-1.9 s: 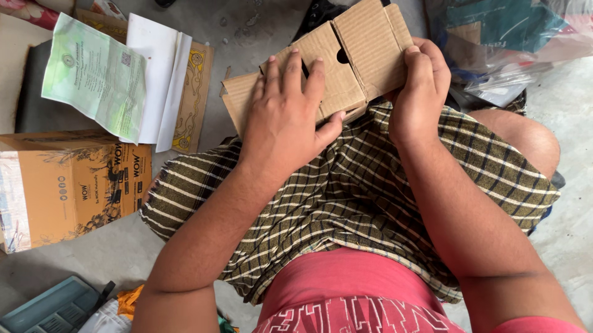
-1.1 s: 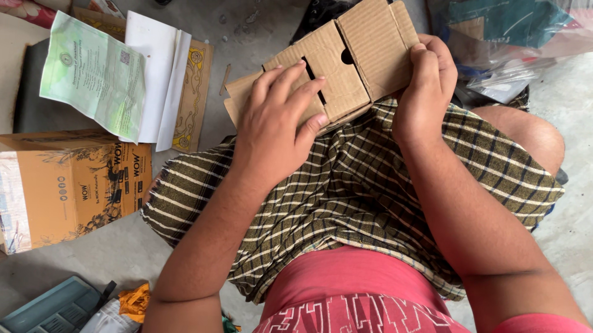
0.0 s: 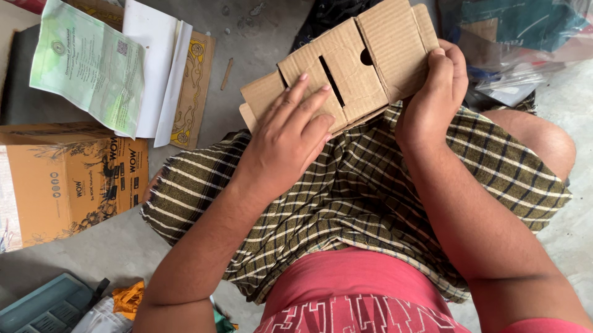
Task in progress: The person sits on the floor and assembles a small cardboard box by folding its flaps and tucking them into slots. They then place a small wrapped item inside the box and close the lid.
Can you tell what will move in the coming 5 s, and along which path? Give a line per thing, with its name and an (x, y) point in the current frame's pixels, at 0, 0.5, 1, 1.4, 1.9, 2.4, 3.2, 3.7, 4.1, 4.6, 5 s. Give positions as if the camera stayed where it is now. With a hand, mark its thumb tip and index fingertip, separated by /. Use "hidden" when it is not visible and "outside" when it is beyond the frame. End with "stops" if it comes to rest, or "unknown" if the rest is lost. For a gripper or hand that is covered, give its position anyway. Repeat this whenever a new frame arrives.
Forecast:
brown cardboard honey box: (338, 76) (343, 77) (342, 79) (340, 77) (322, 88) (321, 83) (329, 85) (330, 81) stops
left hand: (330, 136)/(325, 121) (323, 147)/(326, 134) (330, 143)/(329, 128) (337, 141)/(326, 113) (265, 110)/(239, 74) (286, 101)/(260, 57) (330, 83)/(298, 45) (330, 82)/(296, 44) (329, 81)/(295, 42) (317, 76)/(295, 45) (319, 75)/(293, 43)
right hand: (441, 47)/(422, 38) (448, 53)/(429, 46) (444, 54)/(427, 46) (448, 54)/(430, 51) (344, 111)/(352, 75) (336, 97)/(346, 73) (339, 92)/(345, 83) (342, 91)/(348, 86) (342, 92)/(345, 85) (342, 96)/(344, 84) (356, 105)/(343, 85)

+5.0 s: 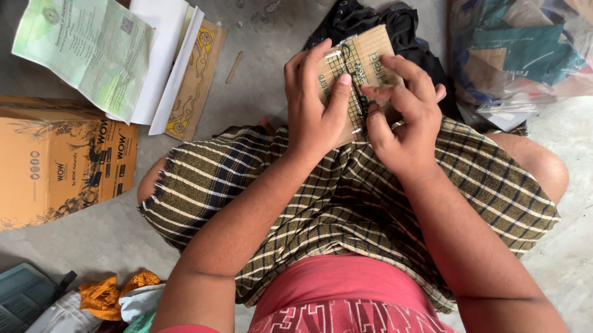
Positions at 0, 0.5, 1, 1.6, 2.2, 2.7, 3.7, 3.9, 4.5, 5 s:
left hand: (345, 79)/(326, 43) (356, 90)/(327, 40) (355, 86)/(328, 45) (354, 89)/(330, 44) stops
right hand: (378, 114)/(370, 93) (378, 106)/(378, 87) (380, 92)/(377, 81) (378, 91)/(393, 71) (383, 91)/(398, 78) stops

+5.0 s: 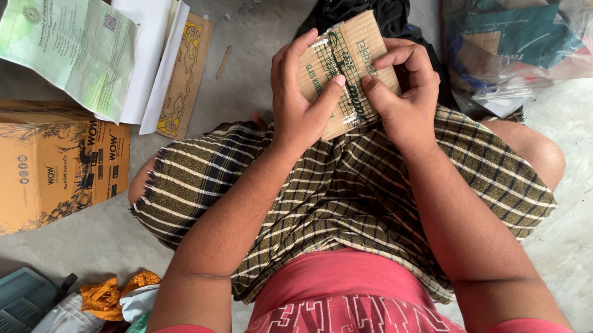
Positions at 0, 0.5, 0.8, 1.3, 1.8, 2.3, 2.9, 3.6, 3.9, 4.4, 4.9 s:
left hand: (339, 79)/(314, 35) (331, 74)/(304, 39) (319, 75)/(299, 37) (333, 73)/(299, 38) (316, 95)/(297, 41) (302, 100)/(301, 42) (341, 89)/(304, 42) (347, 84)/(308, 37) (341, 83)/(310, 38) (337, 77)/(311, 40) (330, 74)/(309, 41)
right hand: (368, 80)/(382, 66) (352, 94)/(389, 59) (353, 90)/(384, 42) (407, 41)/(403, 17) (451, 55)/(428, 39) (455, 60)/(426, 44) (450, 65)/(423, 53) (406, 77)/(404, 43) (356, 97)/(365, 68) (358, 96)/(370, 88) (371, 100)/(362, 83)

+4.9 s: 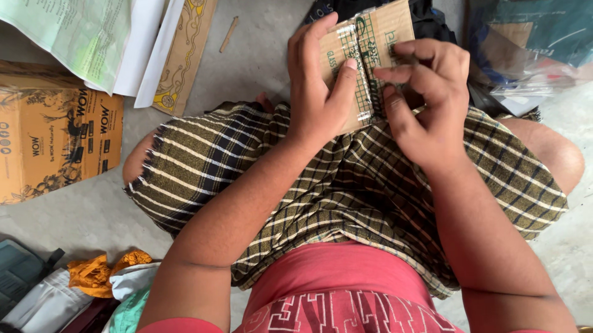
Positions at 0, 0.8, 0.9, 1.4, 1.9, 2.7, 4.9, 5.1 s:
brown cardboard honey box: (367, 67) (373, 75) (375, 74) (373, 89) (377, 95) (371, 66) outside outside
left hand: (348, 62)/(330, 25) (353, 63)/(338, 28) (352, 62)/(339, 28) (329, 68)/(335, 47) (321, 68)/(341, 52) (298, 39)/(302, 11) outside outside
right hand: (391, 93)/(383, 74) (397, 98)/(419, 59) (395, 99)/(420, 60) (396, 117)/(421, 41) (399, 130)/(428, 27) (417, 84)/(438, 23) (411, 35)/(417, 12) (409, 35)/(413, 17)

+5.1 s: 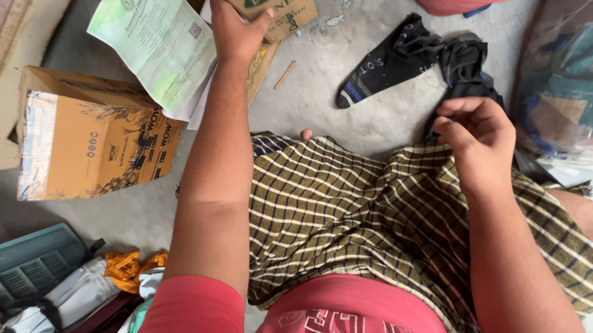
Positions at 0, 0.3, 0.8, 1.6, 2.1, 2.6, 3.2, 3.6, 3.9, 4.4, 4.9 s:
brown cardboard honey box: (280, 14) (282, 15) outside stops
left hand: (269, 11)/outside (250, 15)/outside (483, 132)/(451, 103) (498, 137)/(519, 100) (440, 148)/(445, 110) (379, 115)/(348, 135) (368, 146)/(363, 133) (370, 146)/(352, 141) (369, 147)/(351, 141) (371, 152)/(361, 145) (365, 144)/(361, 137)
right hand: (441, 116)/(446, 102) (445, 114)/(449, 104) (495, 111)/(431, 99) (531, 110)/(500, 71) (493, 114)/(448, 101) (459, 106)/(454, 134) (388, 148)/(394, 144) (379, 145)/(386, 150) (377, 145)/(383, 146) (378, 143)/(388, 141) (485, 131)/(500, 126)

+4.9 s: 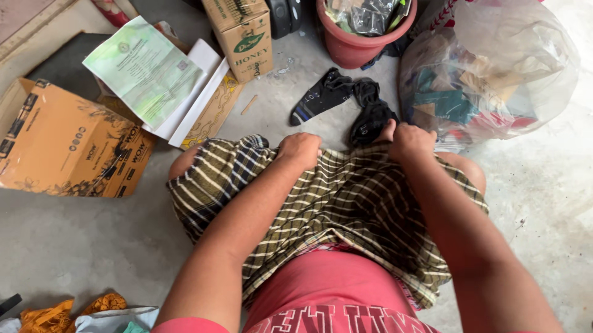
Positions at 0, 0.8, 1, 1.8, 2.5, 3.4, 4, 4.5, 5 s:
left hand: (319, 151)/(315, 148) (335, 139)/(325, 141) (341, 136)/(330, 139) (331, 125)/(326, 123) (148, 167)/(140, 173) (128, 192)/(123, 204) (151, 138)/(147, 141) (242, 123)/(240, 119) (251, 143)/(245, 138)
right hand: (392, 134)/(401, 132) (407, 104)/(412, 96) (442, 123)/(455, 119) (478, 146)/(491, 138) (385, 132)/(387, 129) (384, 136)/(387, 134) (386, 144)/(389, 139) (409, 156)/(409, 158) (398, 139)/(399, 136)

